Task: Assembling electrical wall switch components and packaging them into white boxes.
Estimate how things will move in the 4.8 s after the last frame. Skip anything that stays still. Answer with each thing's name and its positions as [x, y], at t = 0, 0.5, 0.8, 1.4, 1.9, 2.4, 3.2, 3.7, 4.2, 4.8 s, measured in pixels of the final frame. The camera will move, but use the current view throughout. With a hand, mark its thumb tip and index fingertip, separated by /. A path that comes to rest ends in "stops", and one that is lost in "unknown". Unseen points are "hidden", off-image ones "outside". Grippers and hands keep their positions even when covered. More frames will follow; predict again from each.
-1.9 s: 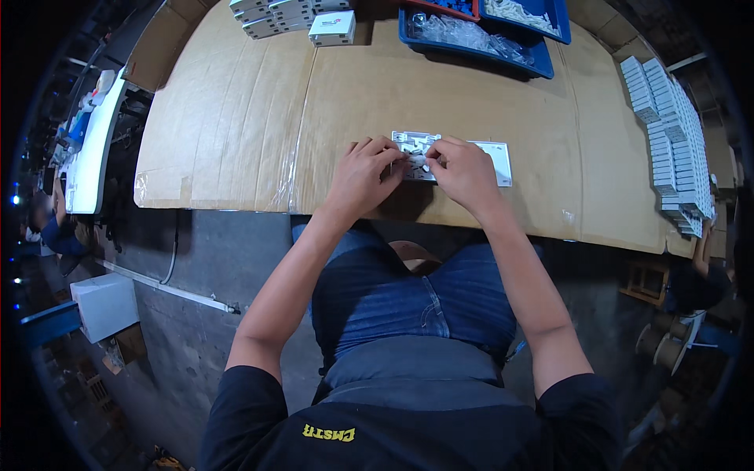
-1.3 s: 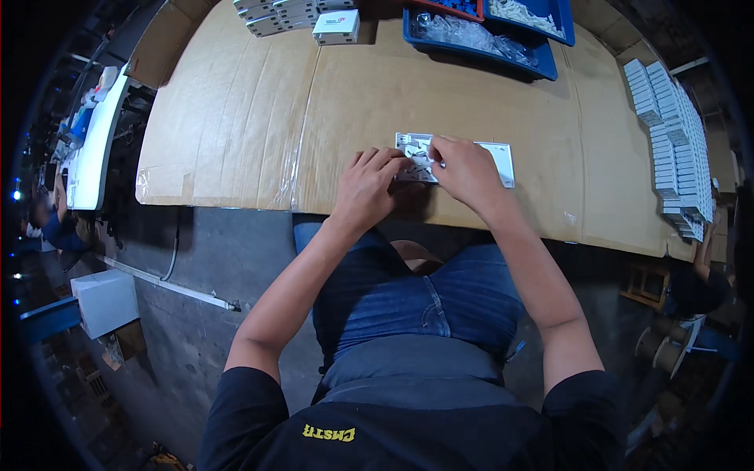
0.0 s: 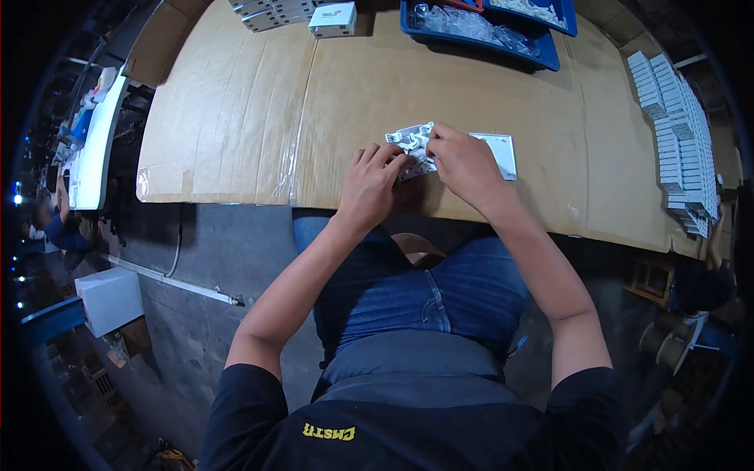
small blue connector: hidden hidden hidden hidden hidden hidden [555, 24] [551, 96] [414, 133] [402, 138]
left hand: [408, 180]/[407, 160] [418, 179]/[406, 143] [410, 186]/[381, 122] [414, 187]/[390, 132] [411, 183]/[389, 130] [412, 182]/[385, 130] [409, 180]/[383, 128] [406, 179]/[381, 127] [410, 179]/[390, 124] [408, 177]/[392, 126]
right hand: [440, 156]/[437, 155] [470, 131]/[463, 127] [507, 62]/[500, 51] outside outside outside [580, 40]/[565, 10] [568, 125]/[535, 74] [423, 144]/[421, 127] [411, 147]/[408, 134]

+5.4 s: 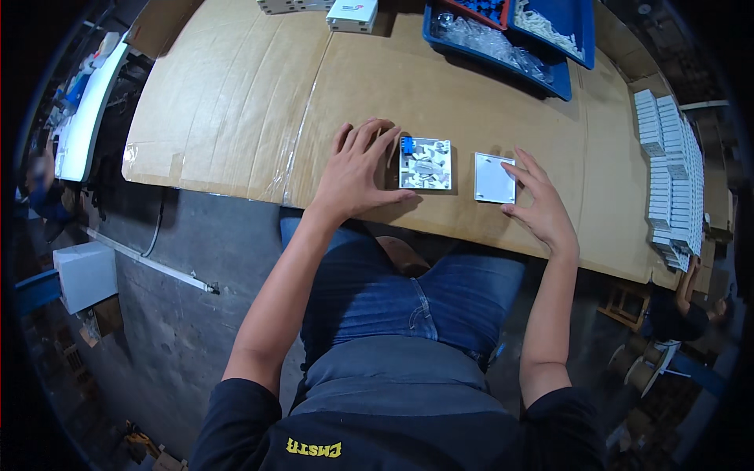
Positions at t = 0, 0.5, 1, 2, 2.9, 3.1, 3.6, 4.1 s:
white plastic box base with small parts: [425, 164] [423, 158] [421, 168] [437, 209] [444, 208] [445, 208] [438, 212] [440, 219]
white square box lid: [495, 178] [506, 173] [519, 152] [517, 162] [465, 181] [453, 179] [439, 192] [437, 199]
small blue connector: [408, 146] [423, 134] [426, 159] [459, 226] [467, 224] [467, 223] [459, 223] [462, 229]
left hand: [412, 193]/[396, 128] [412, 189]/[383, 136] [416, 181]/[387, 130] [399, 174]/[457, 176] [402, 173]/[461, 178] [402, 173]/[458, 176] [398, 178]/[453, 182] [412, 182]/[454, 188]
right hand: [505, 209]/[504, 165] [513, 196]/[512, 177] [523, 158]/[535, 140] [565, 136]/[498, 114] [482, 172]/[444, 150] [470, 182]/[435, 159] [447, 188]/[424, 175] [438, 193]/[422, 185]

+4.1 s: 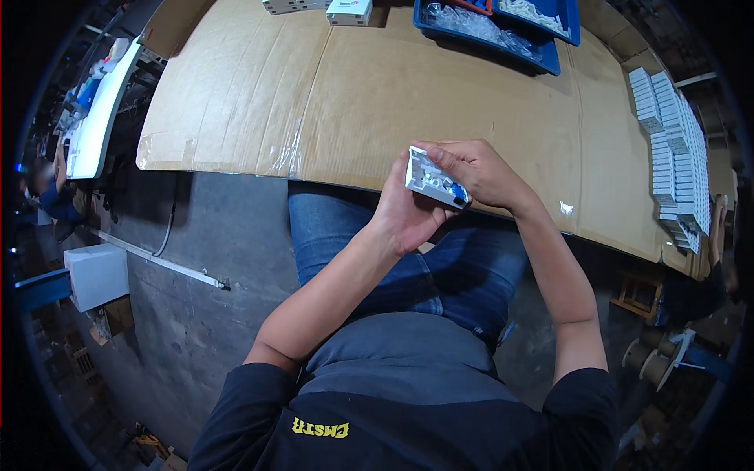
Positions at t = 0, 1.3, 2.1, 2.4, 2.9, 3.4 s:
white plastic box base with small parts: [436, 180] [412, 182] [461, 171] [459, 190] [466, 182] [463, 167]
white square box lid: [429, 155] [425, 180] [464, 189] [461, 203] [469, 194] [465, 181]
left hand: [408, 149]/[448, 154] [394, 149]/[428, 153] [457, 193]/[465, 159] [456, 207]/[467, 172] [460, 205]/[475, 169] [456, 196]/[447, 146]
right hand: [430, 152]/[417, 151] [423, 201]/[413, 148] [494, 182]/[487, 152] [476, 201]/[476, 171] [477, 208]/[474, 167] [471, 192]/[488, 149]

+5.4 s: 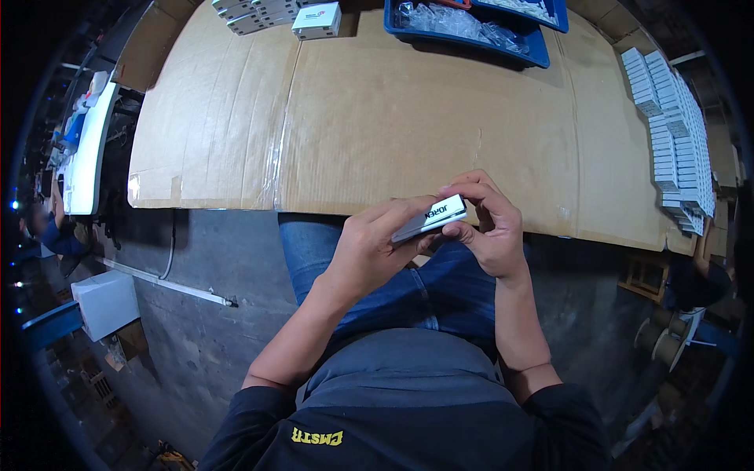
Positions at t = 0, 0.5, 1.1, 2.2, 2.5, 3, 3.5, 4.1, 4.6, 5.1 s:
white plastic box base with small parts: [434, 213] [429, 212] [432, 210] [398, 205] [410, 204] [413, 196] [417, 206] [426, 197] [430, 220] [427, 215]
white square box lid: [436, 225] [430, 226] [434, 222] [412, 210] [418, 207] [418, 208] [421, 214] [425, 211] [430, 230] [426, 227]
left hand: [424, 239]/[432, 201] [415, 235]/[431, 197] [420, 238]/[422, 196] [399, 199]/[413, 166] [417, 226]/[408, 165] [422, 237]/[402, 161] [421, 221]/[419, 191] [413, 221]/[403, 183] [420, 242]/[417, 207] [417, 233]/[415, 200]
right hand: [440, 233]/[444, 194] [434, 236]/[435, 200] [443, 230]/[448, 190] [422, 226]/[430, 170] [423, 224]/[426, 166] [429, 208]/[434, 176] [431, 214]/[438, 183] [435, 223]/[440, 185] [440, 242]/[444, 207] [438, 232]/[441, 205]

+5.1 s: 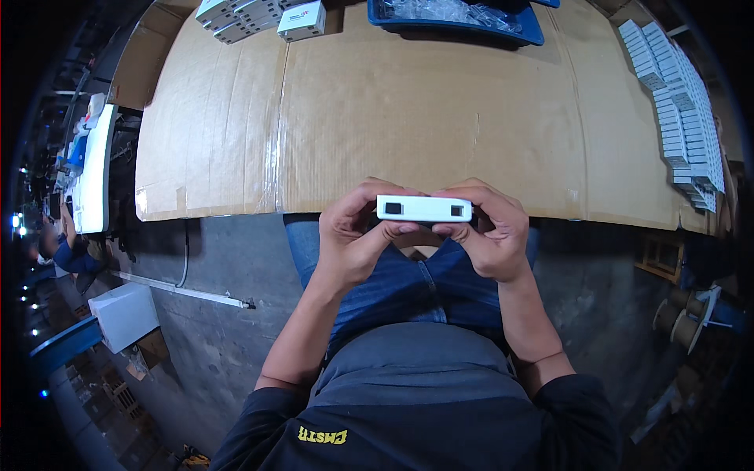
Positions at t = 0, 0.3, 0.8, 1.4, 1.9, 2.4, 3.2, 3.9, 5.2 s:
white plastic box base with small parts: [424, 207] [431, 175] [427, 172] [426, 188] [441, 166] [515, 188] [667, 209] [677, 196] hidden
white square box lid: [424, 219] [426, 189] [437, 182] [435, 172] [433, 164] [504, 185] [668, 206] [678, 193] hidden
left hand: [415, 226]/[410, 193] [411, 196]/[406, 177] [390, 174]/[431, 188] [416, 190]/[426, 186] [432, 203]/[429, 162] [431, 226]/[434, 190] [495, 190]/[508, 176] [511, 194]/[521, 178] [478, 167]/[486, 159]
right hand: [437, 224]/[437, 196] [440, 199]/[448, 173] [459, 183]/[455, 157] [441, 183]/[441, 176] [433, 206]/[463, 144] [502, 218]/[540, 150] [660, 203]/[676, 217] [673, 186]/[679, 195] [564, 196]/[568, 184]

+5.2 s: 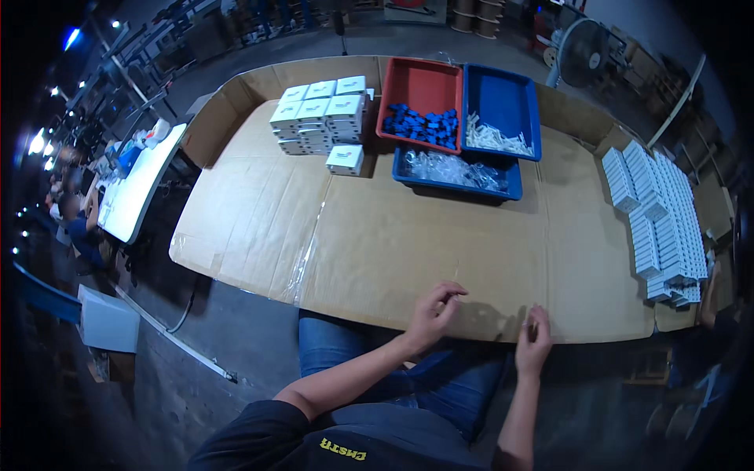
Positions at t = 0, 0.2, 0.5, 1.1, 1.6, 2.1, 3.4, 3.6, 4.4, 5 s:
closed white box with logo: hidden hidden hidden hidden [368, 94] [360, 100] [393, 57] [422, 98] [413, 353] [412, 301]
left hand: [454, 299]/[461, 293] [390, 272]/[393, 265] [325, 245]/[319, 232] [336, 262]/[324, 241] [339, 278]/[330, 258] [342, 284]/[331, 264] [331, 249]/[320, 228] [327, 245]/[312, 222] [405, 334]/[427, 340] [411, 295]/[421, 280]
right hand: [528, 323]/[533, 313] [489, 326]/[491, 318] [459, 273]/[459, 265] [376, 61]/[375, 60] [343, 91]/[345, 91] [346, 110]/[354, 105] [398, 71]/[411, 46] [425, 121]/[444, 84] [410, 366]/[426, 319] [405, 337]/[424, 270]

